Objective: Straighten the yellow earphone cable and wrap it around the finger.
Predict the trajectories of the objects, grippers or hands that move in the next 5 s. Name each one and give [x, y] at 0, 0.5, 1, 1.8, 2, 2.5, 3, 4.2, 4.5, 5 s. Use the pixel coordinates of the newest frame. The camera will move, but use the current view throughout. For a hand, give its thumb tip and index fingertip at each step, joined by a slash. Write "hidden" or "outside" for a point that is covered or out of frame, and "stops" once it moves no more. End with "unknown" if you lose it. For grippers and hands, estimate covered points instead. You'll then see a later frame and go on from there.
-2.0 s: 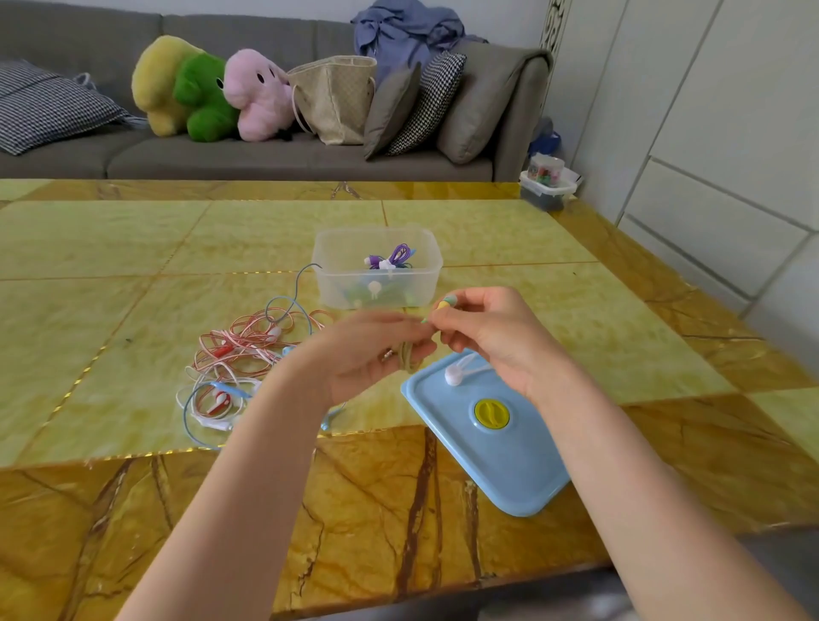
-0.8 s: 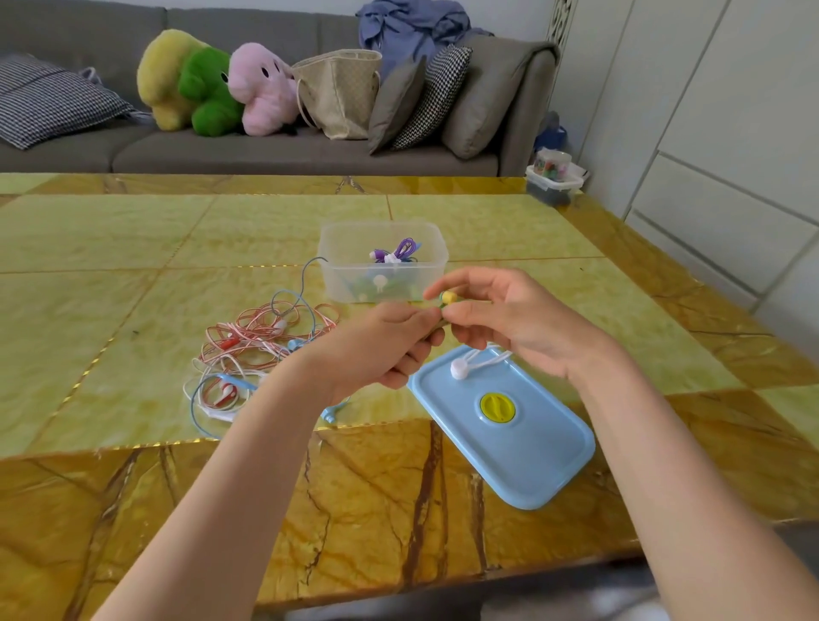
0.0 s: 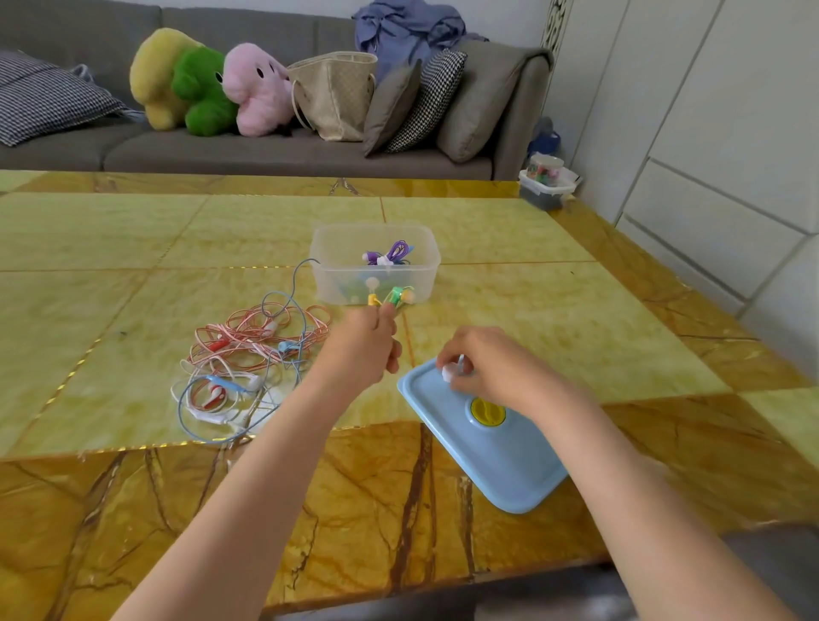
yellow and green earphones: [392, 301] [404, 266] [419, 272] [398, 276] [400, 280] [460, 289] [460, 307] [400, 271] [392, 252] [414, 267]
white magnetic cable tie: [454, 370] [437, 321] [441, 302] [505, 284] [515, 288] [512, 270] hidden [402, 276] [389, 262] [408, 291]
bunch of white magnetic cable ties: [454, 370] [439, 361] [432, 340] [425, 320] [420, 320] [473, 343] stops
left hand: [387, 300]/[393, 334] [399, 267]/[420, 305] [415, 276]/[439, 313] [399, 281]/[418, 306] [399, 284]/[412, 315] [451, 293]/[449, 325] [455, 304]/[460, 317] [380, 267]/[410, 296] [369, 262]/[391, 286] [393, 264]/[397, 296]
right hand: [453, 370]/[438, 373] [420, 315]/[436, 308] [439, 290]/[453, 290] [505, 268]/[532, 276] [515, 281]/[524, 274] [505, 279]/[504, 263] [458, 288]/[430, 291] [430, 287]/[403, 257] [411, 275]/[408, 278] [409, 312]/[408, 316]

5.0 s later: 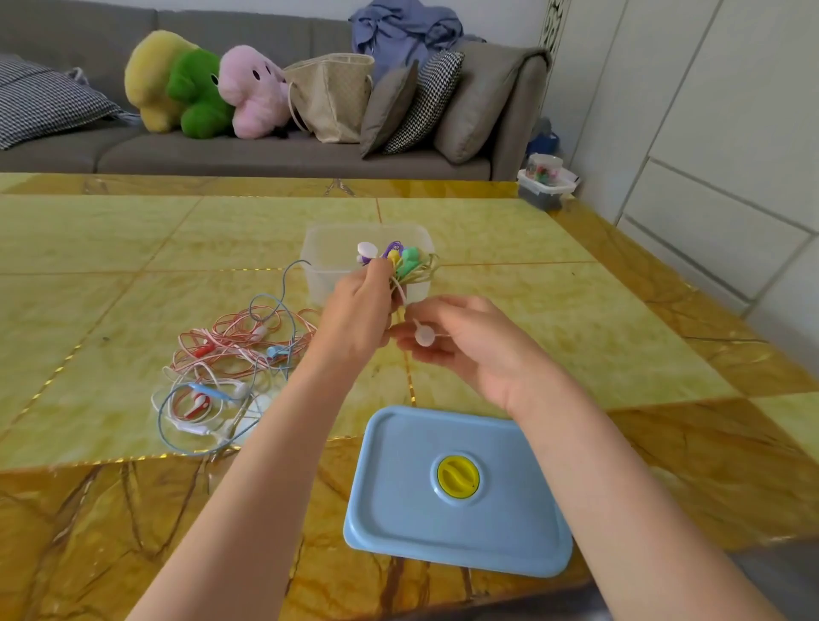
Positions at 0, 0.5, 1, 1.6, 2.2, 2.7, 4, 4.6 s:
yellow and green earphones: [407, 268] [450, 366] [436, 390] [403, 349] [403, 297] [415, 303] [409, 300] [400, 310]
white magnetic cable tie: [399, 293] [434, 325] [419, 344] [400, 314] [403, 290] [414, 294] [410, 296] [405, 299]
left hand: [385, 265]/[389, 298] [442, 335]/[413, 383] [422, 382]/[415, 411] [413, 327]/[423, 343] [400, 291]/[409, 296] [409, 297]/[416, 303] [400, 289]/[405, 295] [405, 294]/[410, 305]
right hand: [401, 316]/[400, 320] [427, 359]/[407, 350] [408, 357]/[409, 373] [422, 324]/[410, 319] [415, 290]/[406, 285] [426, 301]/[429, 297] [411, 303]/[406, 298] [411, 298]/[396, 291]

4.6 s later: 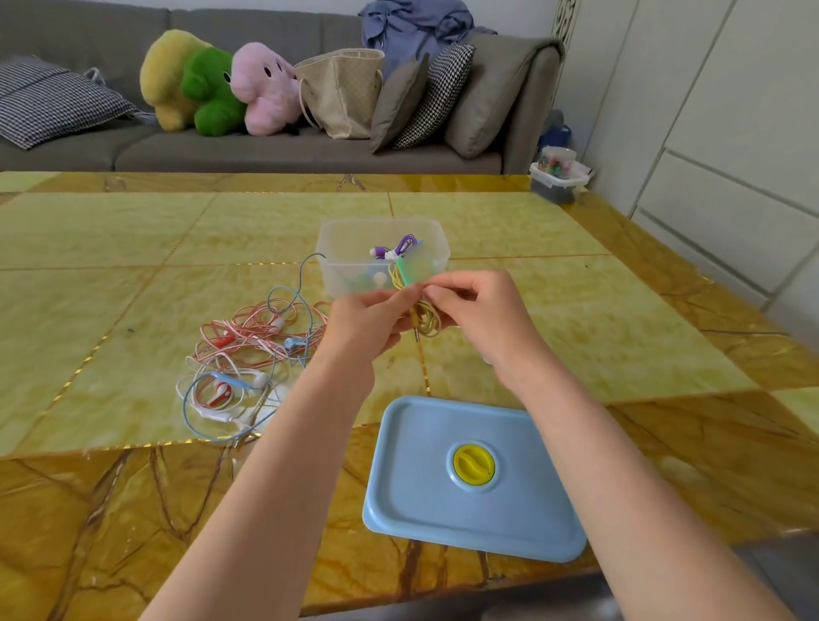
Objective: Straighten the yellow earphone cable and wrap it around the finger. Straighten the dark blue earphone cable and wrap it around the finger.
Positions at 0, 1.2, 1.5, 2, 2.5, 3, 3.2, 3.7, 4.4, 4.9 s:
yellow and green earphones: [416, 301] [400, 292] [392, 286] [404, 292] [405, 295] [416, 289] [418, 252] [362, 254] hidden hidden
blue earphones: [258, 365] [258, 365] [258, 365] [258, 365] [258, 365] [258, 365] [258, 365] [258, 365] [258, 365] [209, 389]
white magnetic cable tie: [421, 291] hidden hidden [414, 288] [416, 286] [417, 284] [420, 244] [351, 255] hidden hidden
left hand: [421, 285]/[426, 297] [407, 284]/[413, 286] [407, 289]/[408, 282] [410, 292]/[412, 288] [417, 291]/[422, 286] [394, 273]/[383, 262] [368, 261]/[377, 241] [293, 279]/[327, 257] [266, 325]/[297, 310] [237, 329]/[274, 309]
right hand: [427, 290]/[412, 283] [406, 286]/[401, 286] [406, 286]/[414, 280] [414, 292]/[416, 283] [413, 292]/[408, 288] [419, 283]/[414, 282] [420, 245]/[416, 240] [386, 228]/[357, 230] [375, 312]/[357, 291] [316, 337]/[305, 340]

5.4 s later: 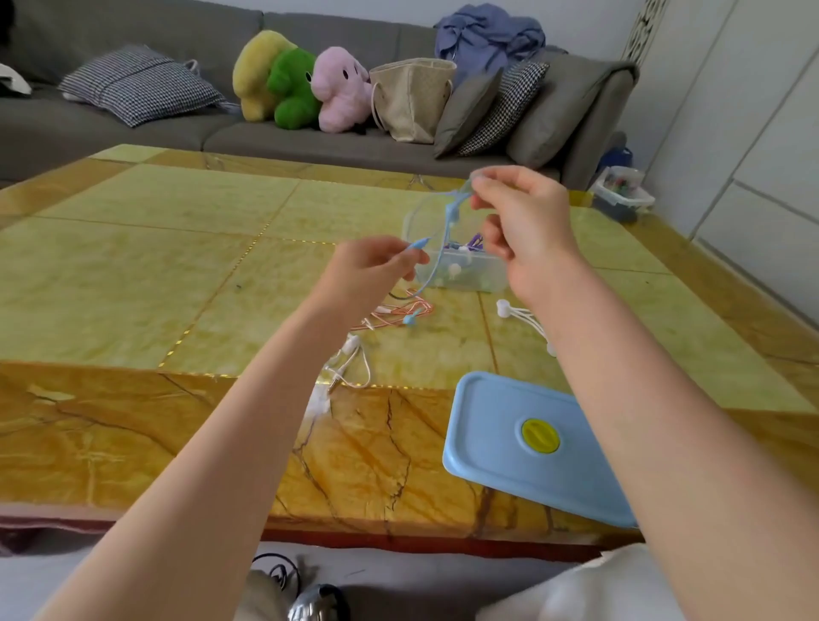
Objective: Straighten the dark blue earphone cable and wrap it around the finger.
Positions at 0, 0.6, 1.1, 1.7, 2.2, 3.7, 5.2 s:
blue earphones: [439, 238] [512, 310] [520, 307] [517, 303] [509, 315] [505, 266] [521, 270]
left hand: [415, 250]/[429, 261] [489, 285]/[494, 277] [485, 272]/[493, 288] [477, 296]/[457, 311] [507, 286]/[492, 297] [455, 242]/[455, 255] [520, 267]/[510, 259]
right hand: [473, 182]/[473, 180] [542, 284]/[536, 285] [539, 287]/[538, 297] [569, 299]/[566, 294] [510, 300]/[500, 293] [566, 287]/[552, 281] [546, 287]/[536, 303]

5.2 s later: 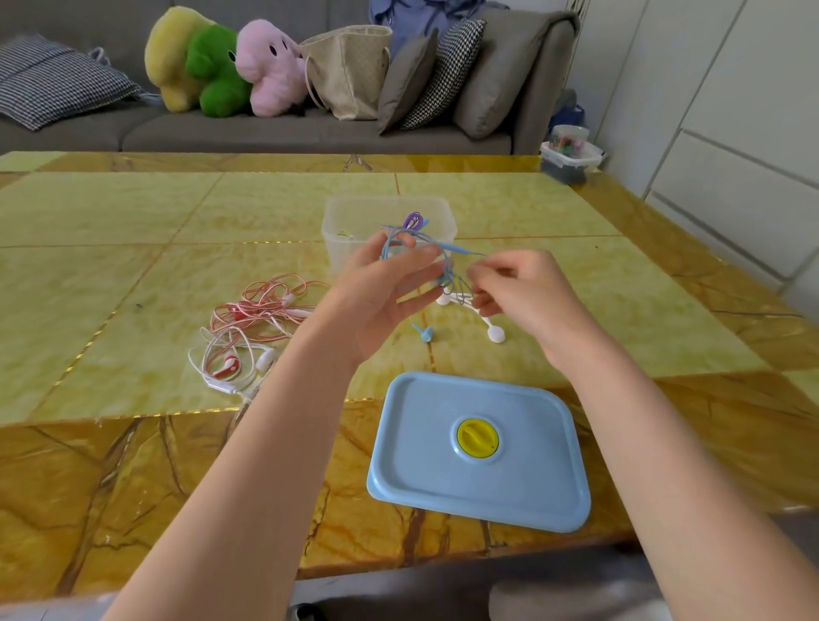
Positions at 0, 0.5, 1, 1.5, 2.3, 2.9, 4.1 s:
blue earphones: [433, 257] [413, 284] [385, 269] [426, 284] [422, 287] [429, 290] [397, 262]
left hand: [438, 251]/[427, 243] [429, 298]/[427, 274] [394, 268]/[389, 256] [436, 274]/[432, 260] [426, 283]/[418, 269] [428, 288]/[426, 271] [372, 240]/[386, 258]
right hand: [473, 270]/[465, 289] [428, 290]/[440, 299] [420, 298]/[431, 288] [440, 287]/[441, 279] [437, 274]/[441, 278] [446, 276]/[451, 285] [511, 253]/[503, 253]

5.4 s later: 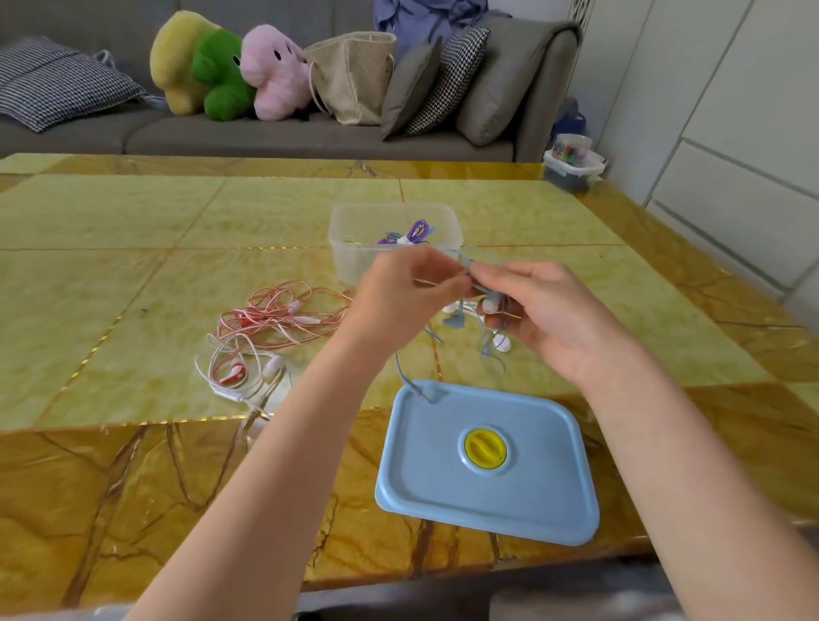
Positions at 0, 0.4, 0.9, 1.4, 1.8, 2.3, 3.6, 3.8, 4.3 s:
blue earphones: [458, 305] [460, 307] [443, 297] [455, 303] [469, 302] [465, 282] [461, 311] stops
left hand: [471, 278]/[473, 277] [461, 291]/[459, 266] [421, 280]/[425, 275] [421, 271]/[424, 270] [465, 284]/[471, 284] [427, 255]/[434, 251] [391, 262]/[402, 251] [453, 268]/[460, 278] [450, 274]/[447, 257]
right hand: [469, 268]/[462, 281] [458, 286]/[458, 288] [485, 275]/[485, 298] [475, 281]/[482, 284] [467, 267]/[463, 285] [462, 264]/[455, 273] [458, 286]/[461, 276] [454, 291]/[453, 275] [464, 286]/[469, 265]

